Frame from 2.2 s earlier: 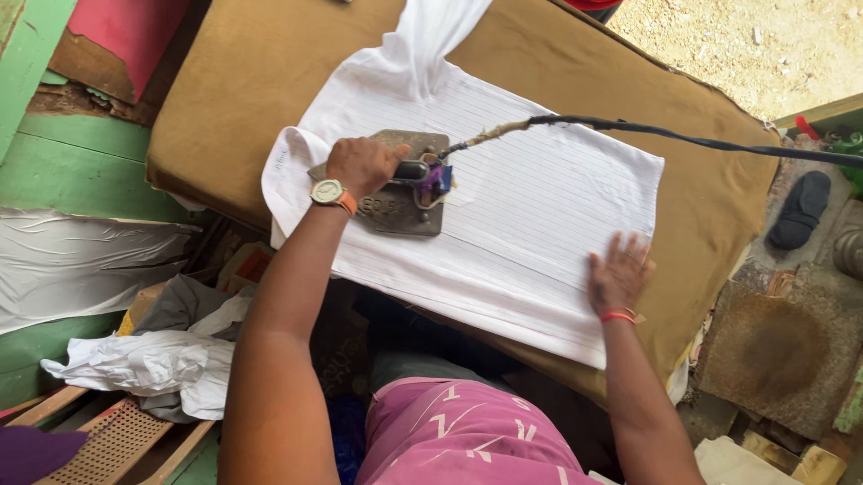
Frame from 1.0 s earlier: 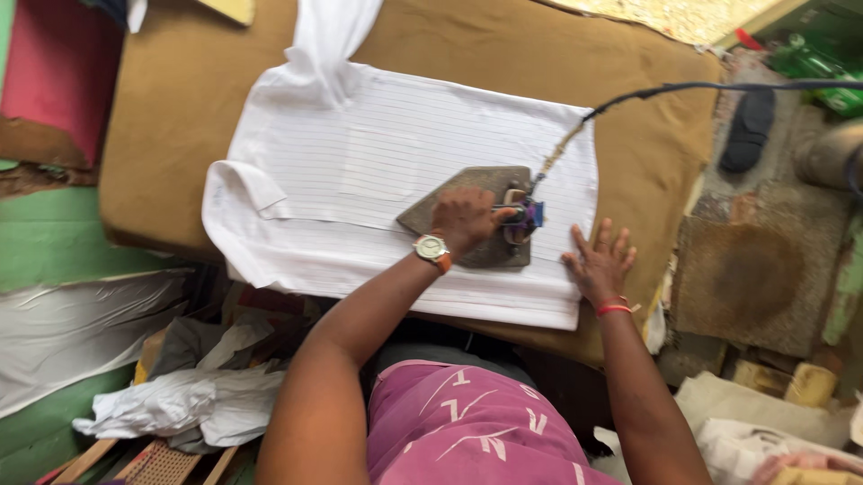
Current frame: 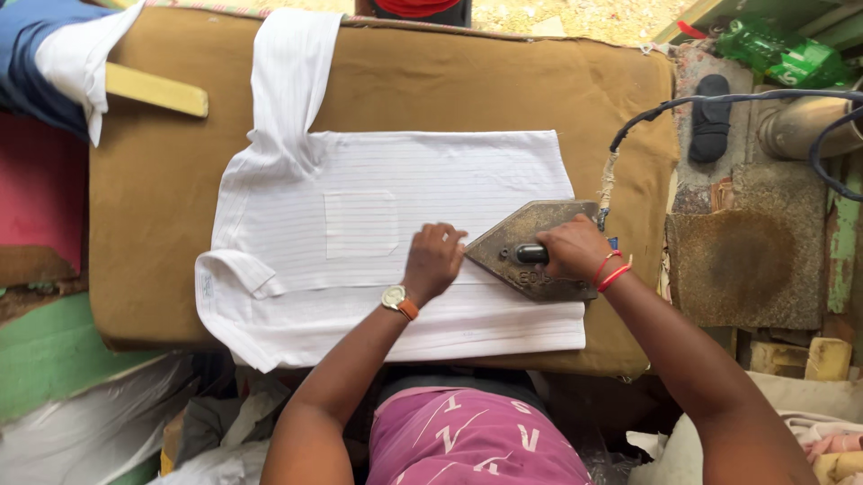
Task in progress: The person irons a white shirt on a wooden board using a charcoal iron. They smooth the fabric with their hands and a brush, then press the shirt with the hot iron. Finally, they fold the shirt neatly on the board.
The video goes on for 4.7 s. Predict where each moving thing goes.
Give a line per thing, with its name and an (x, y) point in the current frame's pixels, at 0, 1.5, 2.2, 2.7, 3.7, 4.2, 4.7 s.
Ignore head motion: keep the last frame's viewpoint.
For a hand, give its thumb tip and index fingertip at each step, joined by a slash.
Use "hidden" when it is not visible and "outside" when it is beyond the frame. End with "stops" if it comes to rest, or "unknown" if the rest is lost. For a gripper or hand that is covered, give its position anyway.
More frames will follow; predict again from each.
white pinstriped shirt: (384, 242) (388, 242) (353, 259) stops
heavy metal iron with black handle: (542, 251) (479, 143) (369, 166) (329, 202) (619, 268) (683, 280) (683, 280)
left hand: (466, 248)/(470, 239) (332, 143)/(333, 145) (388, 321)/(381, 281) (371, 338)/(368, 330) (385, 427)/(384, 436) (317, 364)/(309, 362) (230, 324)/(215, 305)
right hand: (541, 267)/(551, 251) (464, 138)/(475, 128) (349, 151)/(359, 106) (299, 185)/(307, 143) (642, 249)/(639, 220) outside (794, 295)/(798, 285)

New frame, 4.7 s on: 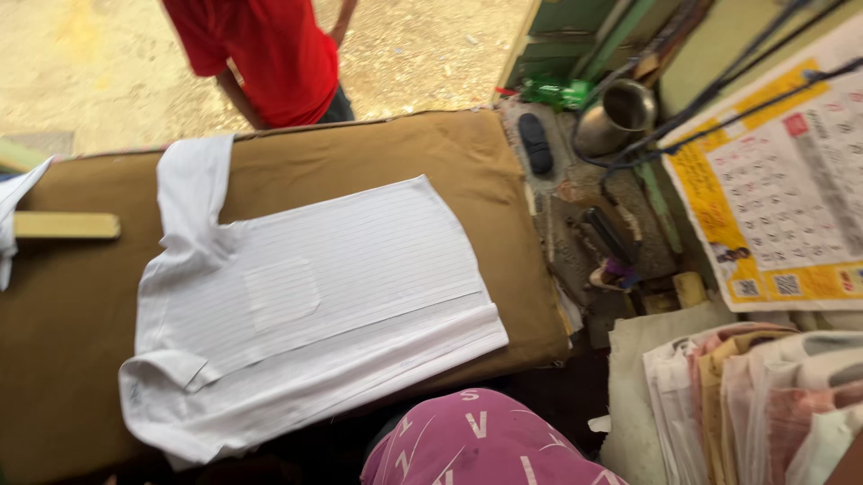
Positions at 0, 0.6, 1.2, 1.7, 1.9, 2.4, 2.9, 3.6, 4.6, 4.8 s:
white pinstriped shirt: (307, 303) (316, 346) (323, 336) (315, 340) (308, 342) (312, 341) (335, 339) (322, 328) stops
left hand: (199, 465)/(178, 453) (230, 457)/(195, 445) (207, 435)/(199, 436) (194, 441)/(192, 446) (190, 444)/(187, 448) (198, 446)/(182, 456) (222, 422)/(221, 433) (216, 430)/(216, 435) (215, 424)/(206, 429) (216, 427)/(209, 432)
right hand: (608, 214)/(608, 208) (419, 322)/(417, 324) (432, 365)/(437, 325) (464, 294)/(470, 290) (456, 294)/(460, 286) (455, 312)/(459, 315) (253, 406)/(248, 397) (219, 430)/(224, 430) (231, 434)/(240, 432) (235, 432)/(244, 425)

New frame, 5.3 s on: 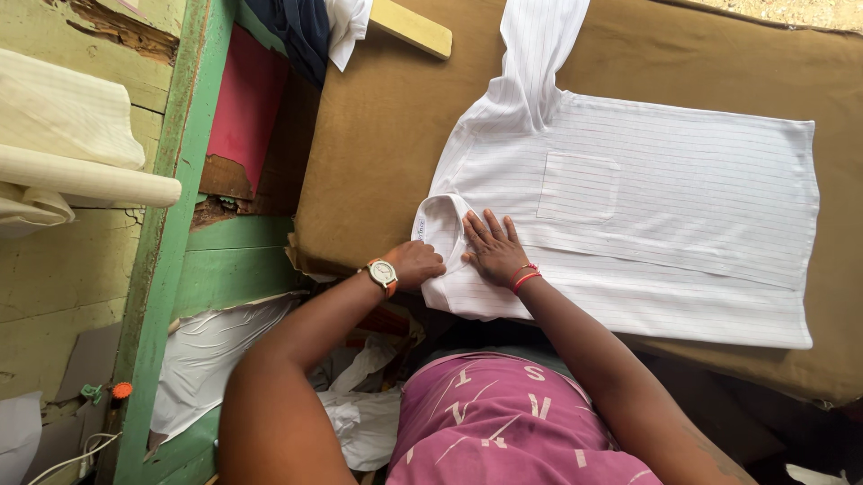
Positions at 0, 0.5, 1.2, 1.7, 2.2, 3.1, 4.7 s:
white pinstriped shirt: (614, 216) (617, 213) (610, 224) (610, 215) (609, 211) (611, 221) (691, 83)
left hand: (426, 274)/(430, 276) (441, 190)/(437, 194) (388, 167)/(377, 190) (498, 249)/(496, 236) (492, 237)/(493, 241) (479, 231)/(439, 203) unknown
right hand: (464, 257)/(466, 222) (464, 257)/(460, 226) (501, 226)/(493, 210) (504, 233)/(502, 233) (504, 234)/(498, 234) (564, 243)/(566, 241) outside

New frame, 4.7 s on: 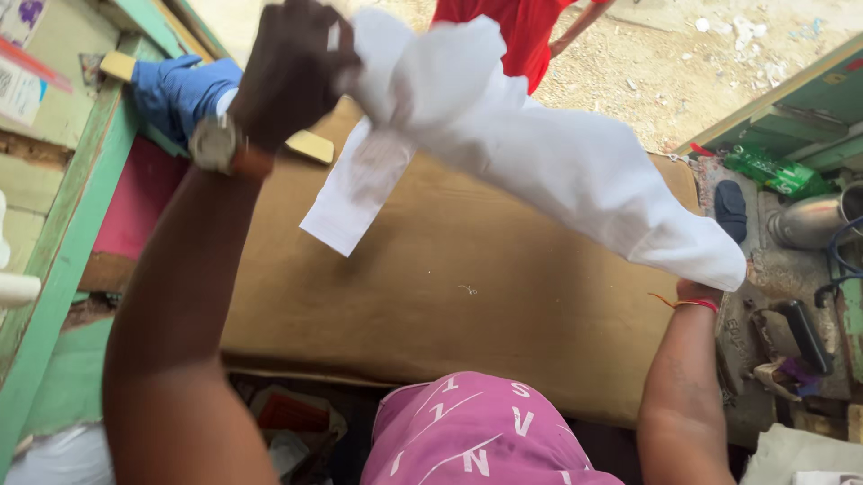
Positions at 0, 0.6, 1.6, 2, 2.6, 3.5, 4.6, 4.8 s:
white pinstriped shirt: (519, 155) (497, 266) (488, 266) (484, 256) (487, 256) (479, 245) (502, 253) (500, 252)
right hand: (689, 229)/(690, 223) (653, 304)/(658, 298) (643, 326)/(640, 313) (641, 318)/(652, 322) (589, 301)/(601, 278) (475, 122)/(484, 118) (616, 289)/(616, 284) (496, 261)/(484, 254)

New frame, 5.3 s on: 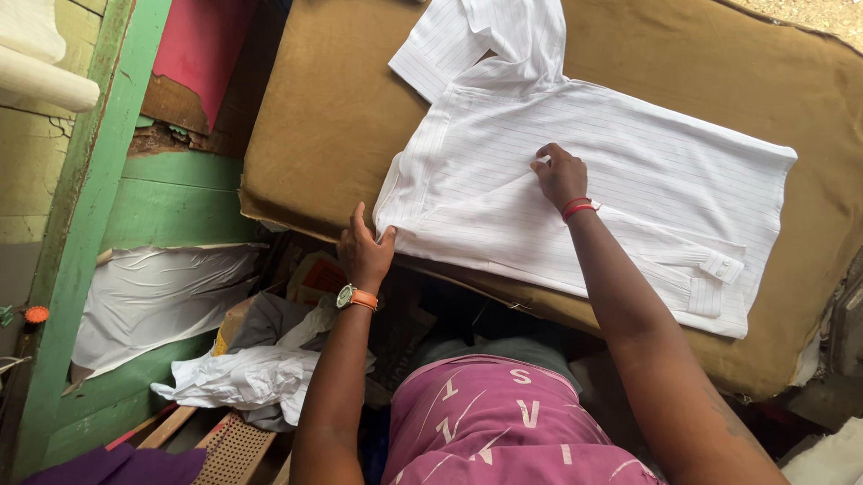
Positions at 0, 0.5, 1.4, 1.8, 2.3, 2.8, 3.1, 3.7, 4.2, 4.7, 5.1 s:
white pinstriped shirt: (573, 195) (583, 195) (593, 191) (583, 198) (597, 241) (580, 235) (580, 235) (564, 215) (541, 193) (610, 235) (605, 233)
left hand: (392, 231)/(362, 205) (376, 222)/(356, 206) (435, 106)/(429, 109) (423, 133)/(429, 127) (495, 151)/(506, 150) (568, 280)/(616, 205) (585, 205)/(591, 180) (452, 91)/(450, 90) (450, 117)/(454, 115) (483, 138)/(461, 158) (497, 160)/(478, 164)
right hand: (533, 164)/(540, 157) (500, 259)/(496, 204) (698, 143)/(694, 126) (755, 178)/(759, 173) (778, 309)/(790, 300) (670, 237)/(718, 220) (737, 261)/(781, 249) (583, 242)/(595, 227) (499, 451)/(509, 442) (788, 296)/(806, 304) (610, 271)/(604, 275)

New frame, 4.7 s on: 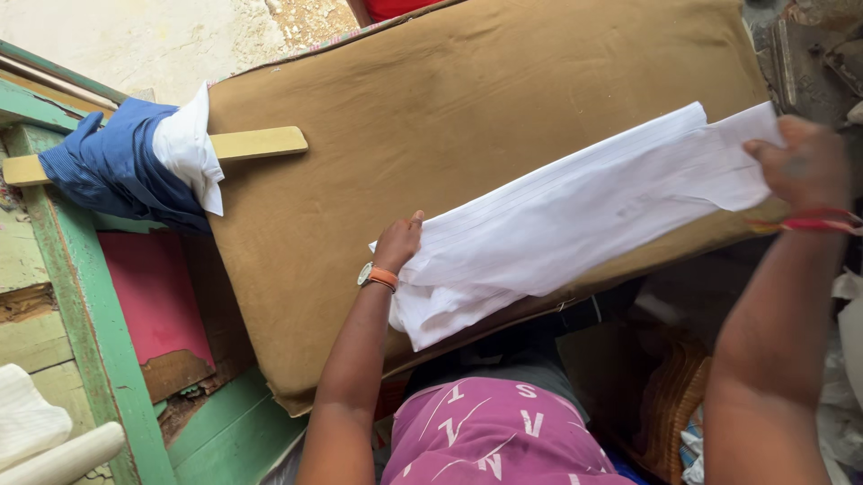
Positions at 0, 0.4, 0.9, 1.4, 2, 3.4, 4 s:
white pinstriped shirt: (560, 222) (554, 224) (557, 230) (557, 230) (538, 236) (439, 264) (435, 253)
left hand: (420, 213)/(417, 238) (444, 219)/(433, 232) (428, 256)/(430, 228) (518, 280)/(484, 211) (570, 241)/(531, 179) (394, 266)/(361, 249) (445, 276)/(437, 269)
right hand: (746, 157)/(767, 153) (595, 238)/(595, 243) (525, 262)/(528, 255) (616, 182)/(632, 141) (686, 173)/(677, 156) (477, 242)/(471, 204) (489, 245)/(483, 240)

